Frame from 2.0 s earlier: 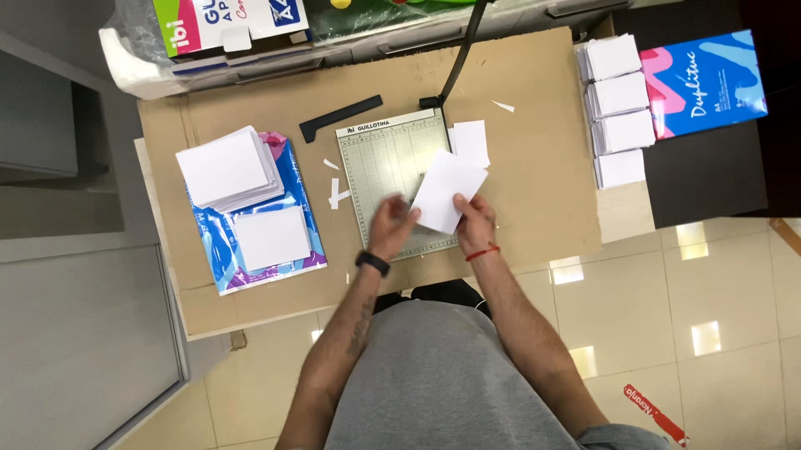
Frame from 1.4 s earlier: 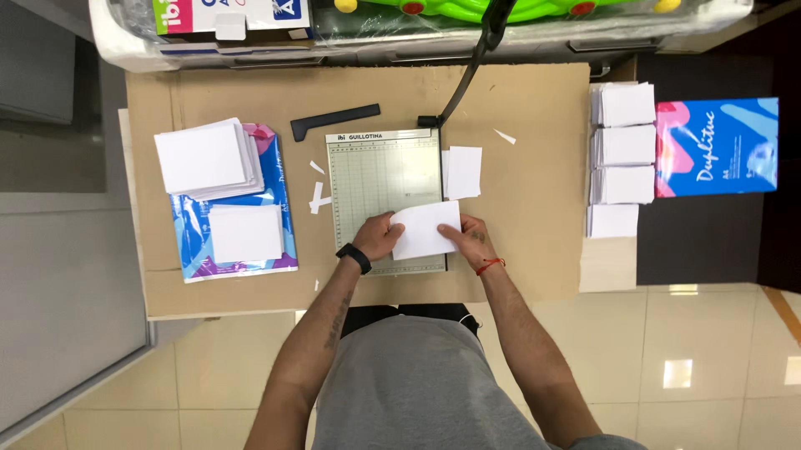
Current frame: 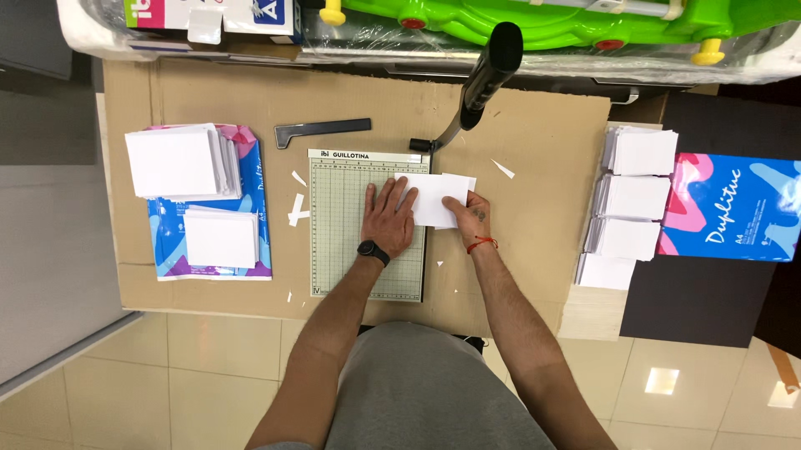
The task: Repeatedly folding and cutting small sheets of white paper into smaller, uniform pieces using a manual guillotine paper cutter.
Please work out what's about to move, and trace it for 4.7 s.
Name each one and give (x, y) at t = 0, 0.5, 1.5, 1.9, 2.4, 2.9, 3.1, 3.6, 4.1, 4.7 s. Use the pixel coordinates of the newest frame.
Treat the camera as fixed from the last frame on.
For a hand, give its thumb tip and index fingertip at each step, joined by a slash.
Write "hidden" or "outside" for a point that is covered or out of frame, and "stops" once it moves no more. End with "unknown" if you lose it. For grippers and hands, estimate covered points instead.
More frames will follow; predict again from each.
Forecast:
white paper sheets: (431, 200) (429, 204) (416, 210) (418, 219) (412, 218) (412, 218) (412, 218) (428, 212) (452, 202) (455, 202)
black guillotine blade lever: (471, 110) (471, 110) (422, 263) (425, 258) (430, 281) (436, 191) (447, 154) (480, 113) stops
left hand: (412, 211)/(417, 189) (414, 214)/(419, 190) (412, 221)/(415, 194) (411, 225)/(416, 199) (414, 223)/(418, 195) (408, 226)/(414, 197) (409, 225)/(414, 197) (409, 228)/(415, 196) (417, 229)/(426, 196) (370, 265)/(369, 236)
right hand: (435, 195)/(440, 194) (447, 193)/(456, 189) (406, 355)/(424, 329) (407, 344)/(424, 319) (417, 359)/(433, 342) (434, 212)/(447, 212) (443, 150)/(456, 165) (445, 205)/(449, 199) (461, 212)/(470, 217) (381, 283)/(401, 290)

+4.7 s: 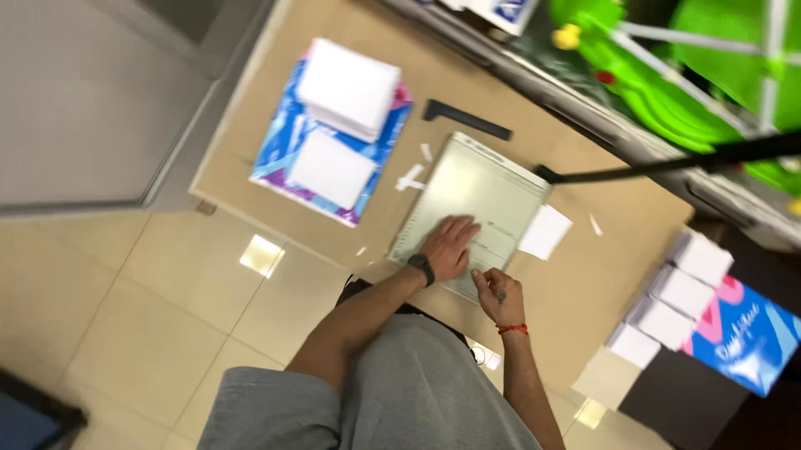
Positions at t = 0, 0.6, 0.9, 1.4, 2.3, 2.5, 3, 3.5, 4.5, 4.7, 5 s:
white paper sheets: (332, 169) (332, 169) (332, 169) (323, 161) (325, 162) (318, 162) (322, 162) (320, 161) (316, 156) stops
left hand: (465, 250)/(480, 225) (312, 251)/(311, 231) (303, 249)/(302, 229) (296, 246)/(297, 227) (297, 244)/(299, 227) (298, 246)/(299, 228) (296, 246)/(297, 229) (294, 226)/(290, 206) (296, 180)/(290, 171) stops
right hand: (473, 270)/(480, 284) (320, 207)/(327, 184) (320, 204)/(327, 180) (319, 198)/(323, 165) (328, 192)/(328, 165) (316, 193)/(318, 159) (327, 190)/(326, 155) (308, 185)/(323, 155) (305, 189)/(325, 156) stops

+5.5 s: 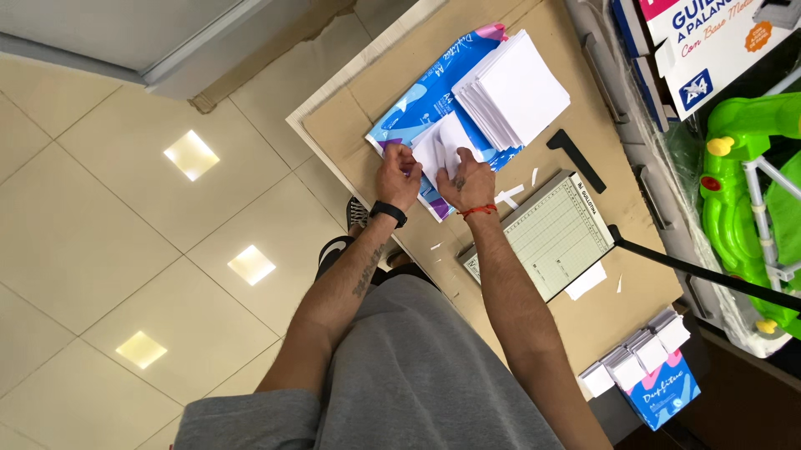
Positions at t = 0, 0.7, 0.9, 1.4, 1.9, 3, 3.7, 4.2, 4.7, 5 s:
white paper sheets: (454, 143) (495, 166) (544, 227) (556, 305) (548, 304) (550, 343) (605, 297) stops
left hand: (418, 165)/(409, 150) (437, 188)/(433, 174) (500, 232)/(495, 212) (530, 274)/(536, 275) (527, 278)/(528, 275) (531, 311)/(524, 301) (574, 285)/(587, 276) stops
right hand: (438, 171)/(455, 152) (496, 178)/(498, 178) (532, 225)/(538, 219) (537, 305)/(550, 302) (533, 300)/(537, 294) (545, 333)/(545, 332) (577, 288)/(574, 288) (576, 287)/(574, 288) (576, 287)/(574, 288) (584, 290)/(580, 290)

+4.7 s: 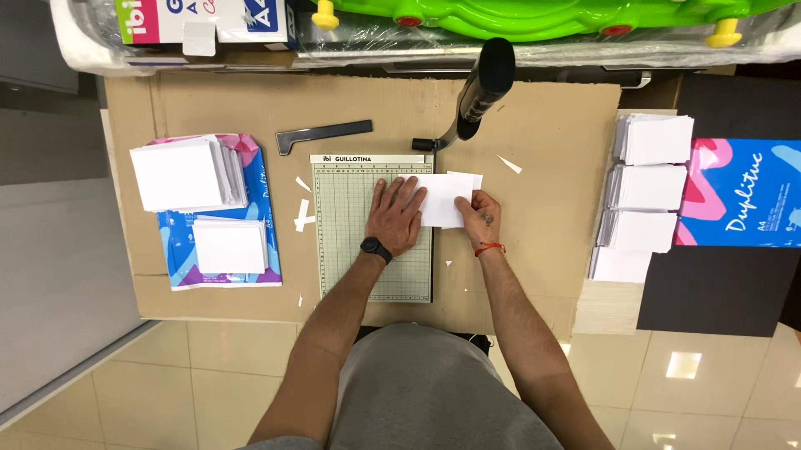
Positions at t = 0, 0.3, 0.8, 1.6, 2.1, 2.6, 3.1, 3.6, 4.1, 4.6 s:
black guillotine blade lever: (467, 122) (467, 122) (467, 122) (452, 244) (446, 246) (466, 250) (456, 112) (487, 95) stops
white paper sheets: (439, 200) (442, 203) (444, 209) (440, 210) (437, 215) (431, 212) (431, 212) (443, 201) (464, 195) (464, 195)
left hand: (421, 212)/(427, 188) (424, 213)/(429, 190) (429, 212)/(435, 188) (432, 216)/(439, 190) (432, 216)/(436, 190) (431, 215)/(435, 188) (422, 219)/(428, 191) (431, 218)/(443, 191) (432, 217)/(439, 189) (395, 259)/(397, 230)
right hand: (456, 197)/(457, 200) (458, 196)/(459, 198) (475, 104)/(554, 36) (432, 346)/(449, 323) (432, 333)/(445, 311) (448, 308)/(478, 300) (446, 80)/(490, 125) (442, 209)/(451, 207) (480, 225)/(484, 235) (412, 292)/(419, 294)

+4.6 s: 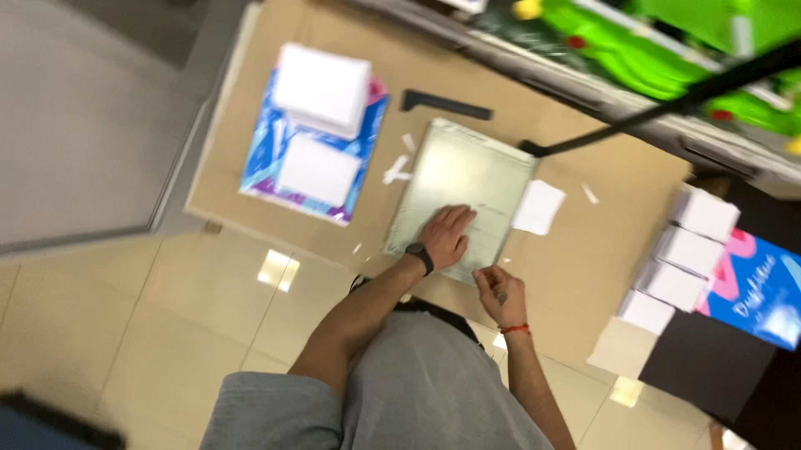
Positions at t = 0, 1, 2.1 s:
left hand: (465, 238)/(478, 213) (292, 212)/(289, 200) (287, 194)/(275, 181)
right hand: (475, 271)/(478, 276) (311, 203)/(310, 170) (307, 198)/(312, 162)

